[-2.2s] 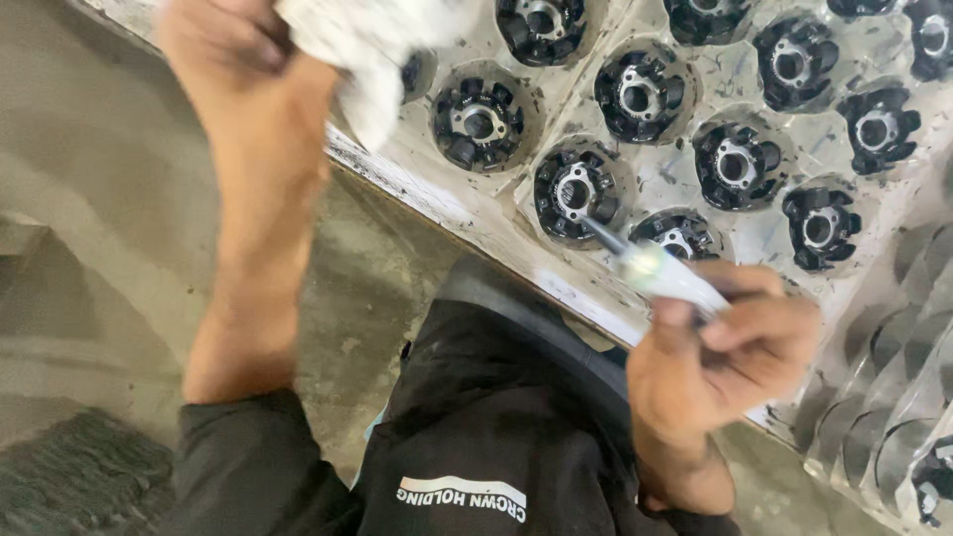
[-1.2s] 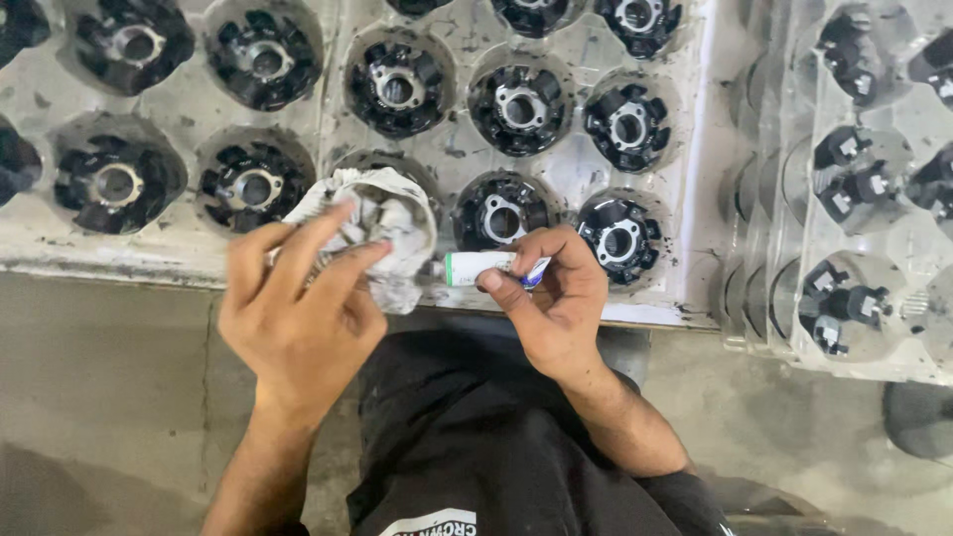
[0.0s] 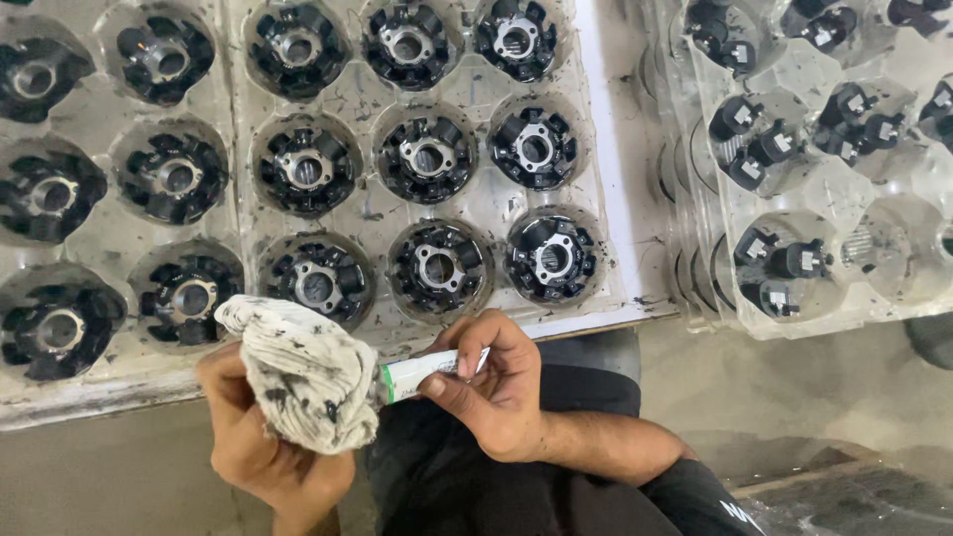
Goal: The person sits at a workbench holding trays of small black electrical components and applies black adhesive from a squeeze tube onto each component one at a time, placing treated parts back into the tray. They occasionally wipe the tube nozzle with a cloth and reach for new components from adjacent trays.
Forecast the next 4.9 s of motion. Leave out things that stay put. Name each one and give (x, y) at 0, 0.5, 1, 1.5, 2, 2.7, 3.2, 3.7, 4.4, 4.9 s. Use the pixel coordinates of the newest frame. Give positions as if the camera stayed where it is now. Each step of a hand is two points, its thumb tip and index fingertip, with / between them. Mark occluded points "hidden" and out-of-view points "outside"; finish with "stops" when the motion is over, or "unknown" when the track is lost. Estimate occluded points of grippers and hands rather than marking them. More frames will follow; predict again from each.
white and blue adhesive tube: (418, 374) (383, 394) (418, 370) (343, 451) (378, 372) (402, 320) (411, 345) (412, 349) (423, 349) (415, 337)
stained white cloth: (305, 372) (331, 362) (295, 382) (256, 404) (293, 416) (284, 310) (324, 336) (323, 324) (347, 316) (337, 304)
left hand: (348, 401)/(315, 365) (396, 377)/(387, 321) (392, 374)/(381, 323) (357, 440)/(336, 387) (354, 419)/(323, 376) (285, 325)/(262, 294) (316, 348)/(294, 322) (333, 334)/(321, 310) (354, 327)/(333, 293) (342, 312)/(329, 289)
right hand: (435, 382)/(466, 365) (389, 406)/(422, 395) (436, 391)/(460, 361) (405, 438)/(412, 405) (429, 338)/(423, 315) (446, 360)/(432, 330) (423, 364)/(417, 369) (428, 369)/(426, 372) (429, 355)/(417, 364) (424, 372)/(419, 382)

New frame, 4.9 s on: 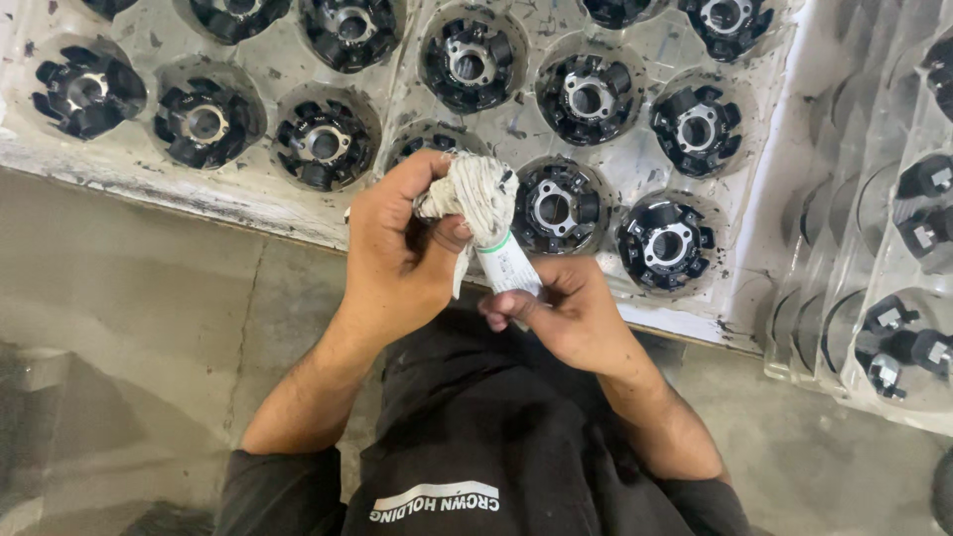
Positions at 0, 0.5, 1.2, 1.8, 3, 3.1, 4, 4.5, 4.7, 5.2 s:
white and blue adhesive tube: (508, 266) (493, 278) (472, 287) (460, 293) (495, 295) (503, 295) (502, 293) (491, 318) (479, 318) (496, 304)
stained white cloth: (474, 198) (457, 207) (428, 225) (425, 221) (458, 235) (467, 239) (455, 216) (460, 233) (434, 205) (448, 240)
left hand: (475, 207)/(472, 181) (456, 215)/(452, 188) (429, 234)/(423, 200) (426, 224)/(425, 198) (442, 243)/(446, 213) (455, 246)/(461, 221) (454, 226)/(454, 207) (461, 239)/(459, 223) (440, 223)/(443, 180) (442, 249)/(450, 221)
right hand: (504, 300)/(493, 309) (517, 286)/(480, 302) (493, 321)/(492, 327) (481, 310)/(492, 329) (509, 329)/(533, 336) (505, 323)/(545, 325) (513, 323)/(486, 322) (489, 361)/(479, 326) (487, 404)/(514, 366) (511, 342)/(517, 336)

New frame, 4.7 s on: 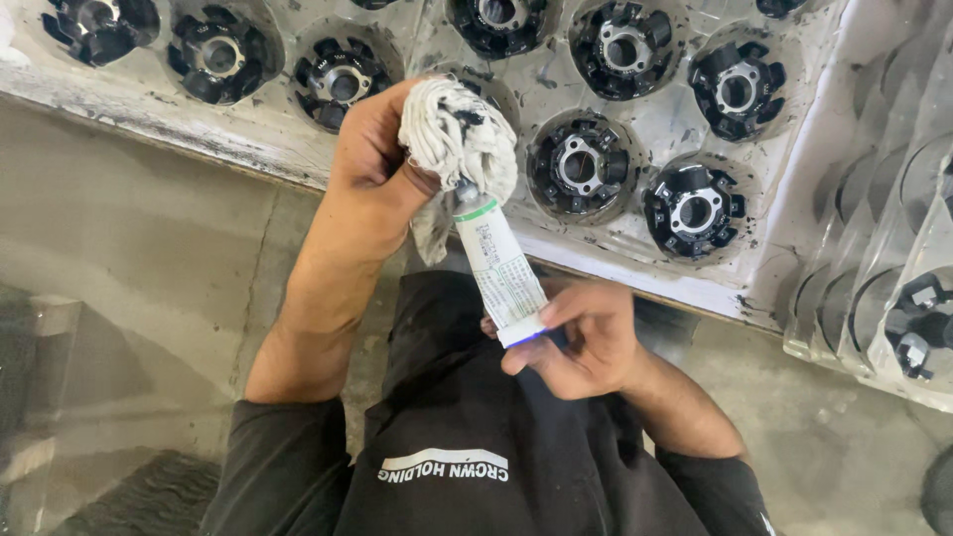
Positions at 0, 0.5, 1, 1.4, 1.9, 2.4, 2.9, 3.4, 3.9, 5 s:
white and blue adhesive tube: (496, 264) (512, 257) (508, 274) (501, 275) (484, 256) (476, 232) (482, 238) (497, 230) (641, 203) (777, 332)
stained white cloth: (456, 141) (469, 175) (473, 168) (455, 172) (427, 207) (424, 210) (412, 196) (418, 195) (480, 97) (559, 77)
left hand: (462, 159)/(465, 117) (462, 186)/(472, 157) (464, 182)/(461, 122) (439, 187)/(431, 117) (432, 261)/(405, 166) (425, 246)/(408, 181) (411, 210)/(402, 191) (412, 220)/(415, 168) (476, 101)/(462, 44) (793, 81)/outside
right hand: (499, 352)/(530, 313) (524, 297)/(532, 290) (519, 329)/(524, 324) (506, 345)/(523, 315) (537, 289)/(525, 248) (505, 252)/(510, 211) (525, 250)/(532, 230) (518, 241)/(531, 220) (670, 217)/(656, 181) (822, 351)/(807, 318)

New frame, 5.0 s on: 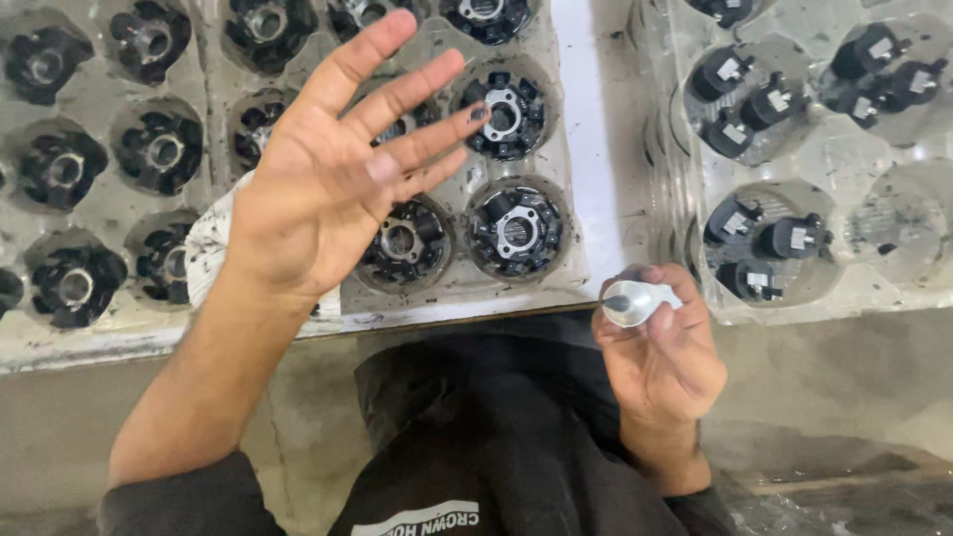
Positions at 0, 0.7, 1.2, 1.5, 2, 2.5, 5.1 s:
white and blue adhesive tube: (636, 302) (524, 222) (524, 222) (524, 222) (524, 222) (524, 222) (929, 328)
stained white cloth: (216, 246) (216, 246) (180, 274) (239, 249) (217, 255) (246, 275) (290, 268)
left hand: (384, 161)/(397, 28) outside/(91, 188) outside/(99, 189) outside/(94, 195) outside/(117, 208) (235, 460)/(104, 289) outside
right hand: (667, 309)/(647, 281) (350, 258)/(335, 207) (278, 265)/(250, 255) (303, 240)/(268, 234) (259, 270)/(246, 247) (272, 207)/(268, 194) (928, 372)/outside

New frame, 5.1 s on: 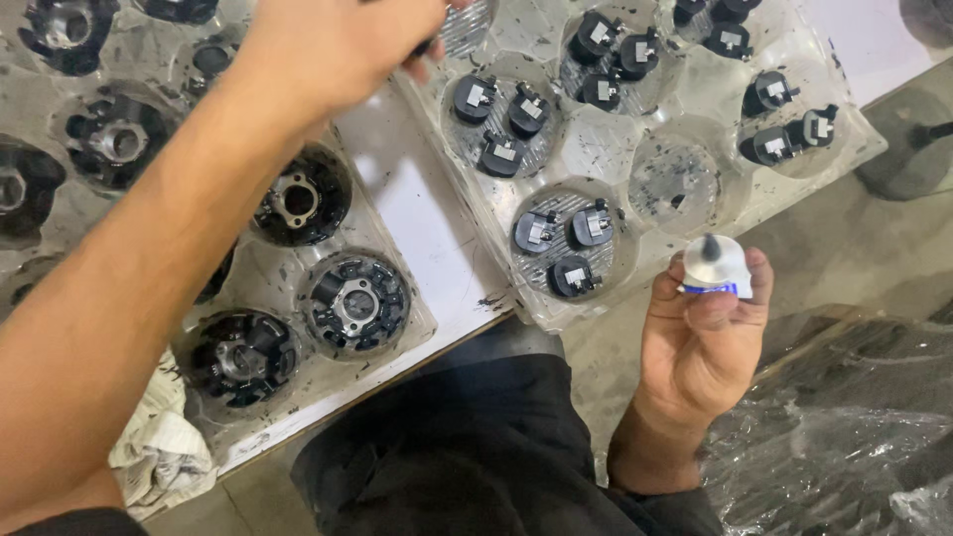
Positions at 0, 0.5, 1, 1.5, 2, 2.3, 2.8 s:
white and blue adhesive tube: (715, 266) (528, 334) (465, 352) (449, 353) (443, 357) (448, 352) (456, 342)
small black coil component: (420, 49) (339, 358) (341, 329) (348, 331) (356, 328) (360, 321) (380, 321)
left hand: (433, 28)/(448, 27) (396, 371)/(339, 298) (358, 346)/(312, 302) (360, 347)/(321, 307) (374, 346)/(330, 303) (374, 343)/(334, 294) (393, 345)/(369, 289)
right hand: (727, 305)/(747, 271) (557, 351)/(608, 322) (505, 360)/(561, 341) (484, 343)/(538, 347) (480, 357)/(538, 352) (486, 352)/(539, 351) (493, 345)/(555, 344)

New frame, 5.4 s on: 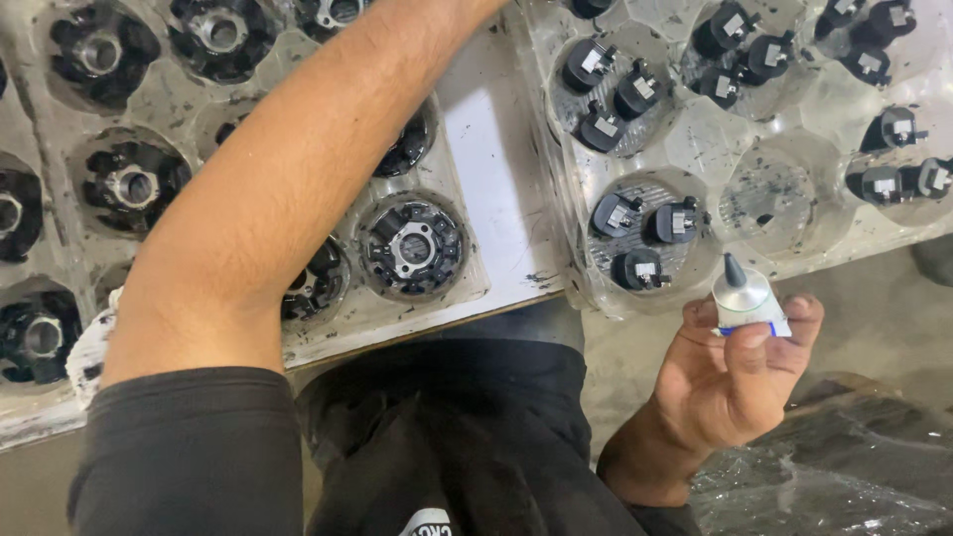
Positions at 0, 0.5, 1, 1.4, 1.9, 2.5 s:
white and blue adhesive tube: (746, 301) (704, 315) (591, 330) (567, 353) stops
small black coil component: hidden (406, 230) (424, 289) (429, 291) (436, 289) (437, 283)
right hand: (761, 331)/(785, 316) (704, 356)/(758, 339) (598, 349)/(659, 345) (564, 368)/(630, 376) (561, 349)/(613, 378) (568, 365)/(616, 382)

